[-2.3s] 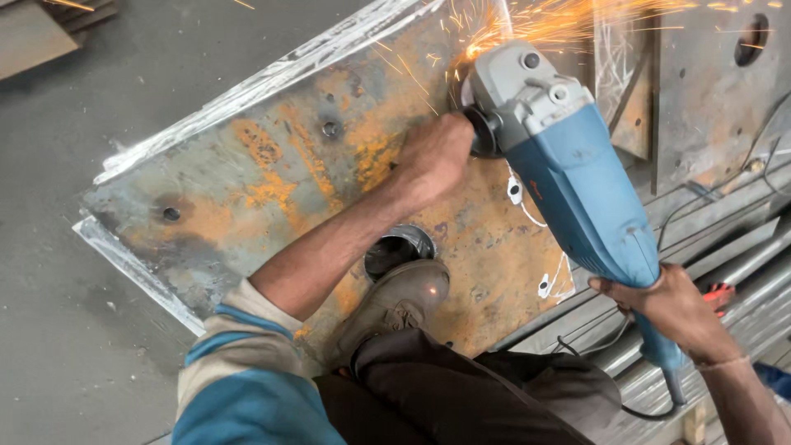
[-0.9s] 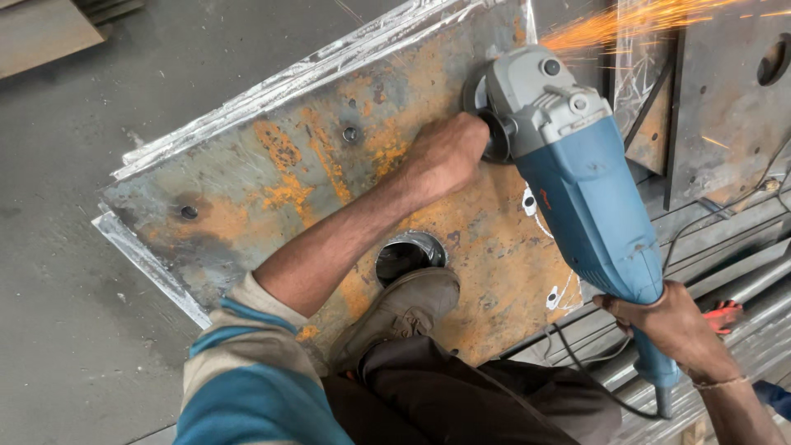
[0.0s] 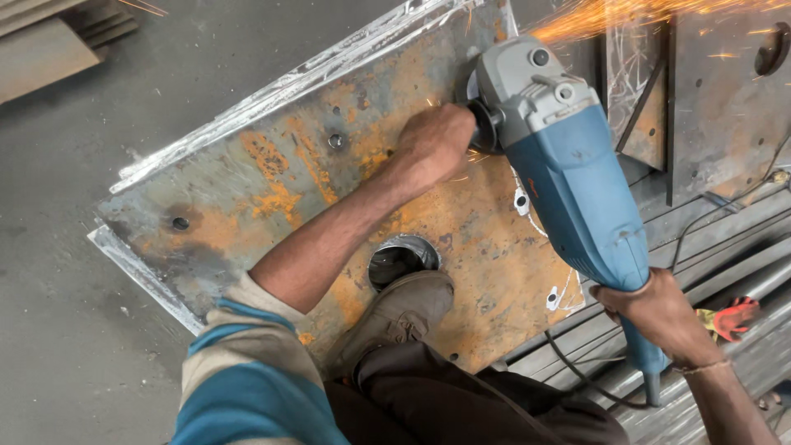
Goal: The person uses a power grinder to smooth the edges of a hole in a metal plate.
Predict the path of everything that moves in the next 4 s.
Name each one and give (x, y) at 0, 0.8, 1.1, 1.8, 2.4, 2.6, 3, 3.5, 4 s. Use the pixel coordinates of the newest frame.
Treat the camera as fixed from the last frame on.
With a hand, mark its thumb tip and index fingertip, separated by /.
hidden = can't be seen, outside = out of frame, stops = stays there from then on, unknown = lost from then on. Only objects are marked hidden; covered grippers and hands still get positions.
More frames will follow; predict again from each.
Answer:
blue and grey angle grinder: (571, 176) (611, 128) (614, 102) (617, 75) (585, 84) (601, 90) (537, 92) (583, 89) (593, 84)
left hand: (454, 147)/(455, 144) (471, 101)/(485, 79) (480, 94)/(484, 83) (473, 106)/(474, 93) (446, 134)/(443, 111) (467, 126)/(462, 105) (414, 152)/(410, 131) (446, 138)/(441, 118) (449, 130)/(445, 112)
right hand: (601, 297)/(618, 309) (646, 246)/(662, 252) (680, 216)/(701, 220) (704, 188)/(731, 182) (687, 184)/(705, 170) (702, 187)/(727, 176) (657, 199)/(683, 175) (678, 201)/(712, 181) (686, 198)/(719, 181)

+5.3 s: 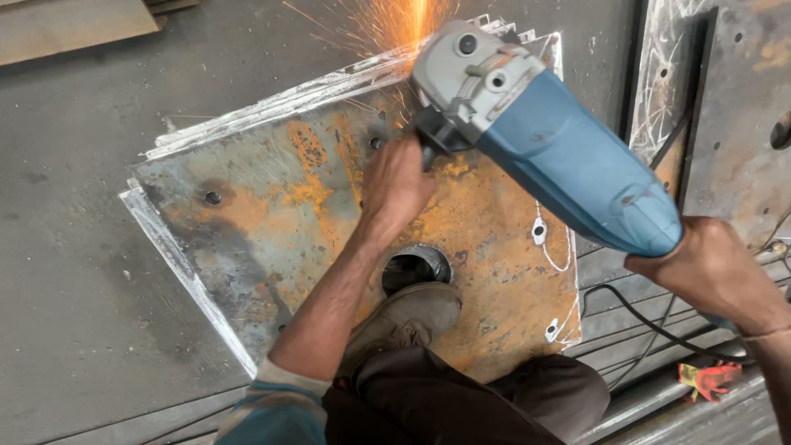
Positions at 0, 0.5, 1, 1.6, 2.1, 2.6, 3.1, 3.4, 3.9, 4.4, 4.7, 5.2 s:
blue and grey angle grinder: (552, 151) (577, 142) (453, 163) (655, 147) (546, 214) (568, 223) (624, 174) (622, 151) (577, 185) (549, 189) (546, 200) (631, 179)
left hand: (416, 181)/(423, 150) (434, 171)/(437, 146) (364, 208)/(349, 197) (515, 130)/(517, 118) (442, 173)/(444, 155) (475, 160)/(479, 150) (505, 135)/(507, 121) (507, 128)/(511, 116) (465, 135)/(467, 123) (454, 99)/(459, 80) (454, 120)/(465, 99) (520, 149)/(522, 139)
right hand: (635, 261)/(665, 249) (655, 261)/(688, 248) (569, 271)/(587, 256) (692, 259)/(718, 266) (568, 331)/(577, 337) (569, 339)/(571, 338) (642, 291)/(656, 299) (649, 271)/(665, 283) (584, 302)/(590, 308) (532, 314)/(533, 317) (539, 320)/(542, 321) (655, 288)/(668, 288)

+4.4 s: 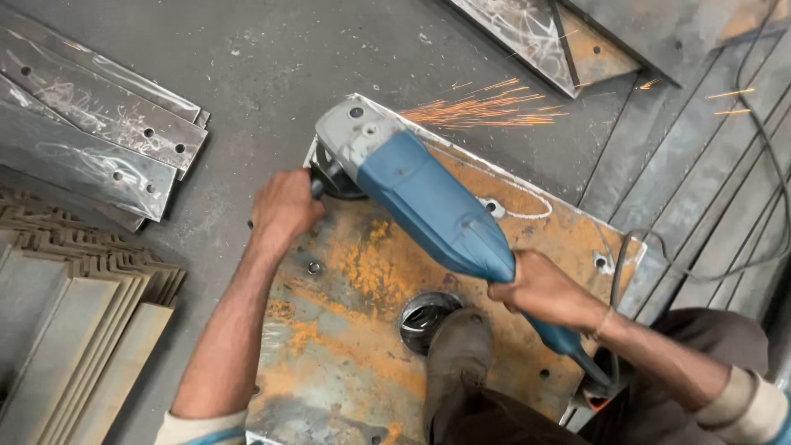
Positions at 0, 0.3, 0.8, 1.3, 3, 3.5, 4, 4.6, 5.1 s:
blue and grey angle grinder: (423, 198) (430, 206) (496, 116) (485, 70) (464, 73) (446, 108) (414, 165) (401, 177) (435, 139)
left hand: (312, 208)/(308, 193) (324, 219)/(322, 198) (394, 182)/(390, 175) (411, 150)/(413, 139) (420, 172)/(412, 162) (385, 219)/(369, 217) (363, 265)/(346, 262) (355, 273)/(340, 269) (373, 247)/(360, 242)
right hand: (495, 296)/(504, 294) (510, 294)/(519, 290) (630, 156)/(642, 144) (583, 149)/(587, 134) unknown

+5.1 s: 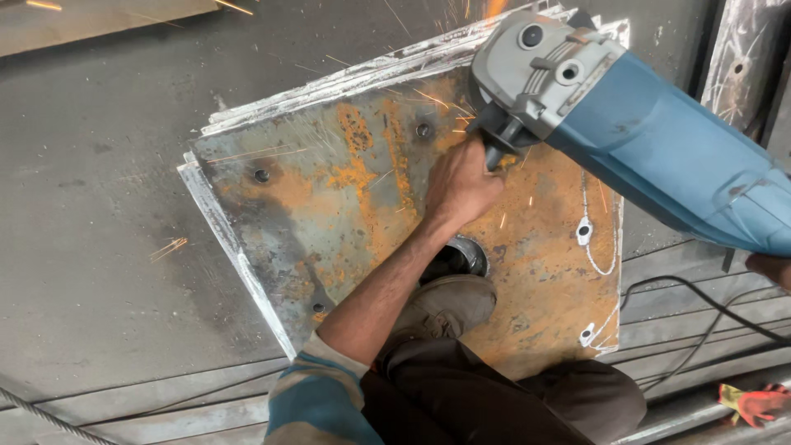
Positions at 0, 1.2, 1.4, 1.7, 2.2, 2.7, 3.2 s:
blue and grey angle grinder: (643, 142) (513, 152) (577, 145) (575, 148) (549, 140) (519, 154) (594, 140)
left hand: (496, 172)/(484, 154) (399, 197)/(384, 179) (445, 186)/(432, 168) (442, 189)/(430, 172) (422, 194)/(410, 176) (405, 197)/(388, 180) (450, 182)/(436, 168)
right hand: (708, 245)/(712, 213) (646, 254)/(660, 231) (696, 255)/(695, 225) (689, 260)/(692, 228) (679, 253)/(685, 231) (647, 261)/(668, 239) (702, 250)/(705, 232)

